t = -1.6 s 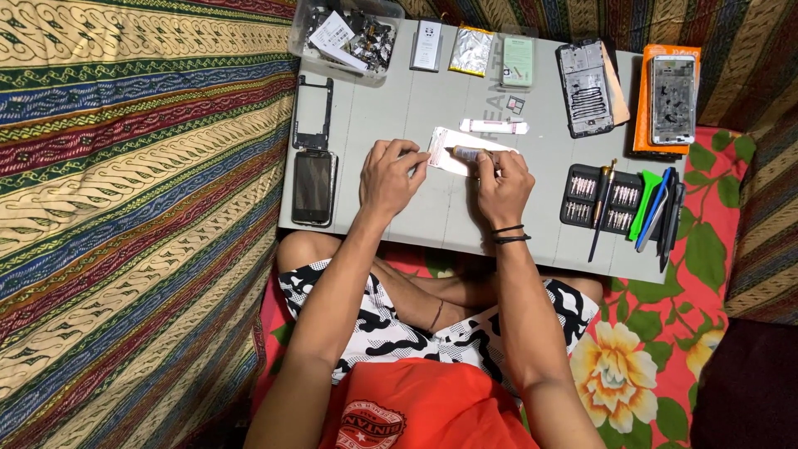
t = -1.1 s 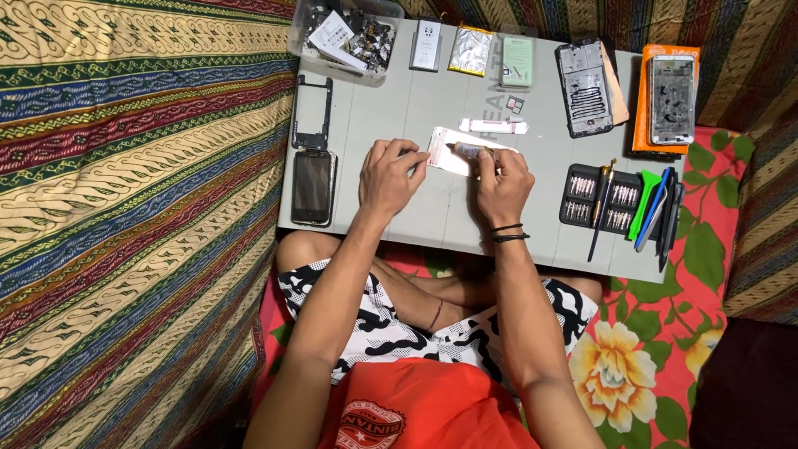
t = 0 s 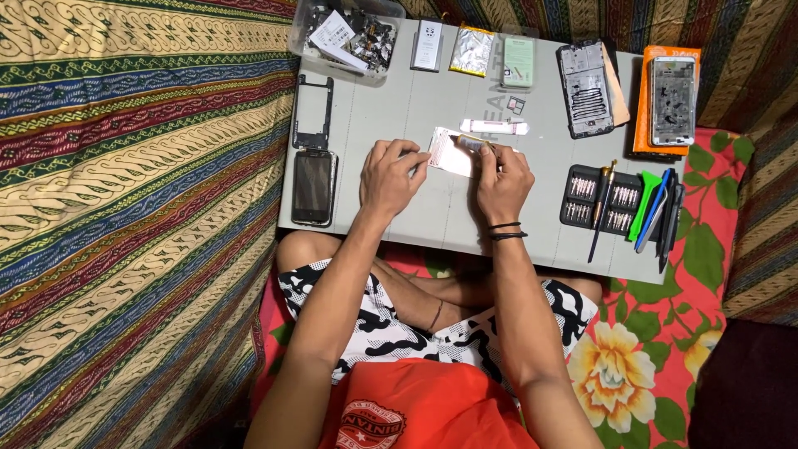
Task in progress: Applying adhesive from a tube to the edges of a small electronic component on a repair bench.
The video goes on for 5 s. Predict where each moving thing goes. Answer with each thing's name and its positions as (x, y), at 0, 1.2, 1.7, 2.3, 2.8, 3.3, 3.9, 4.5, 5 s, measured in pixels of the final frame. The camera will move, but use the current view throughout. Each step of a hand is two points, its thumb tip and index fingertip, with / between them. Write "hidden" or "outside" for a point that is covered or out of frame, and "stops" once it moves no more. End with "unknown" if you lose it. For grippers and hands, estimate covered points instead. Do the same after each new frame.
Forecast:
adhesive tube with nozzle: (474, 146) (478, 145) (477, 147) (476, 152) (474, 154) (474, 156) (472, 160) stops
right hand: (487, 146)/(485, 162) (493, 147)/(489, 158) (490, 149)/(489, 165) (489, 152)/(487, 169) (488, 155)/(487, 172) (488, 155)/(488, 175) (485, 157)/(489, 179) stops

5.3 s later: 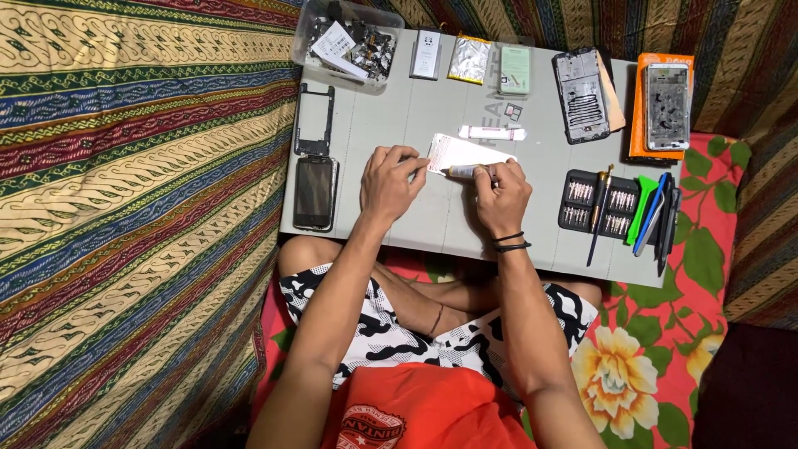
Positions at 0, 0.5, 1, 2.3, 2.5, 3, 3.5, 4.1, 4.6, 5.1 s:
adhesive tube with nozzle: (469, 172) (470, 172) (470, 170) (472, 164) (472, 162) (474, 160) (474, 156) (476, 154) stops
right hand: (480, 168)/(488, 186) (481, 168)/(489, 186) (481, 166)/(488, 185) (485, 160)/(489, 183) (486, 159)/(489, 181) (488, 158)/(489, 179) (489, 155)/(489, 176) stops

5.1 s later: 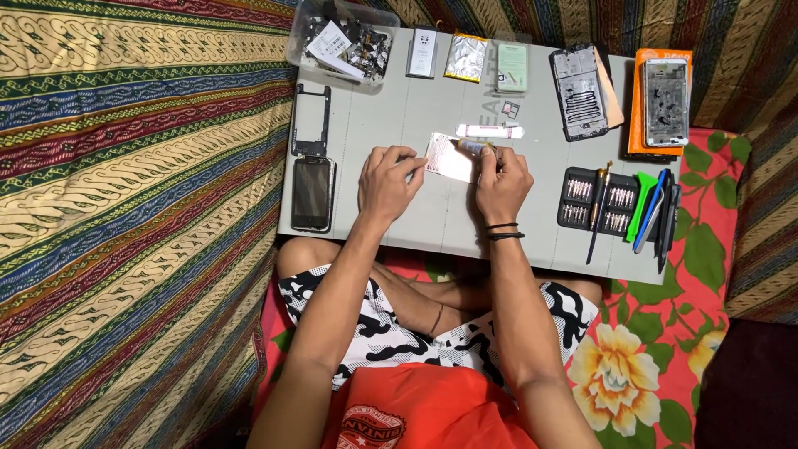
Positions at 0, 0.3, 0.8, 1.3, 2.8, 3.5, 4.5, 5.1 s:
adhesive tube with nozzle: (476, 148) (476, 147) (476, 149) (475, 152) (472, 163) (470, 166) stops
right hand: (489, 149)/(487, 168) (488, 148)/(487, 163) (491, 148)/(489, 164) (490, 153)/(489, 170) (486, 161)/(487, 183) stops

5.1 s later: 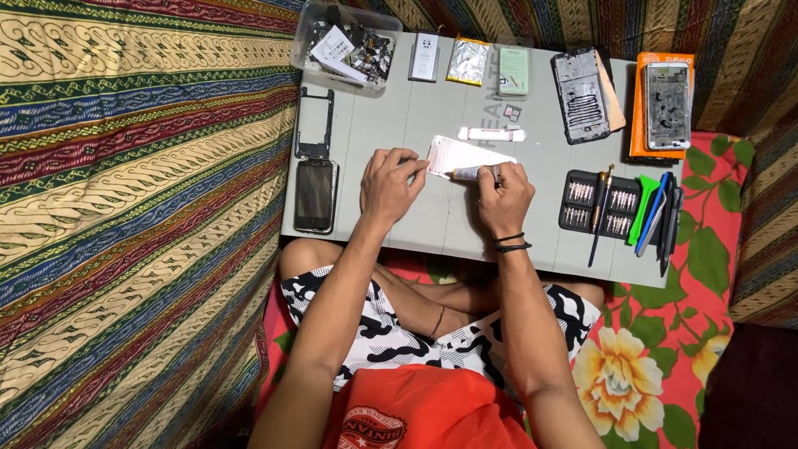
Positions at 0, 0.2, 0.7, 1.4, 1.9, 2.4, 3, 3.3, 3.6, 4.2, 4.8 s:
adhesive tube with nozzle: (471, 173) (472, 172) (475, 166) (478, 162) (480, 160) (480, 157) (481, 153) (483, 153) (483, 152) (481, 158) (480, 163)
right hand: (484, 168)/(492, 191) (485, 168)/(492, 189) (489, 163)/(490, 184) (493, 160)/(493, 180) (494, 158)/(493, 175) (495, 156)/(494, 173) (495, 153)/(494, 171) (496, 152)/(495, 169) (497, 153)/(496, 170) (495, 157)/(494, 176) (493, 161)/(493, 181)

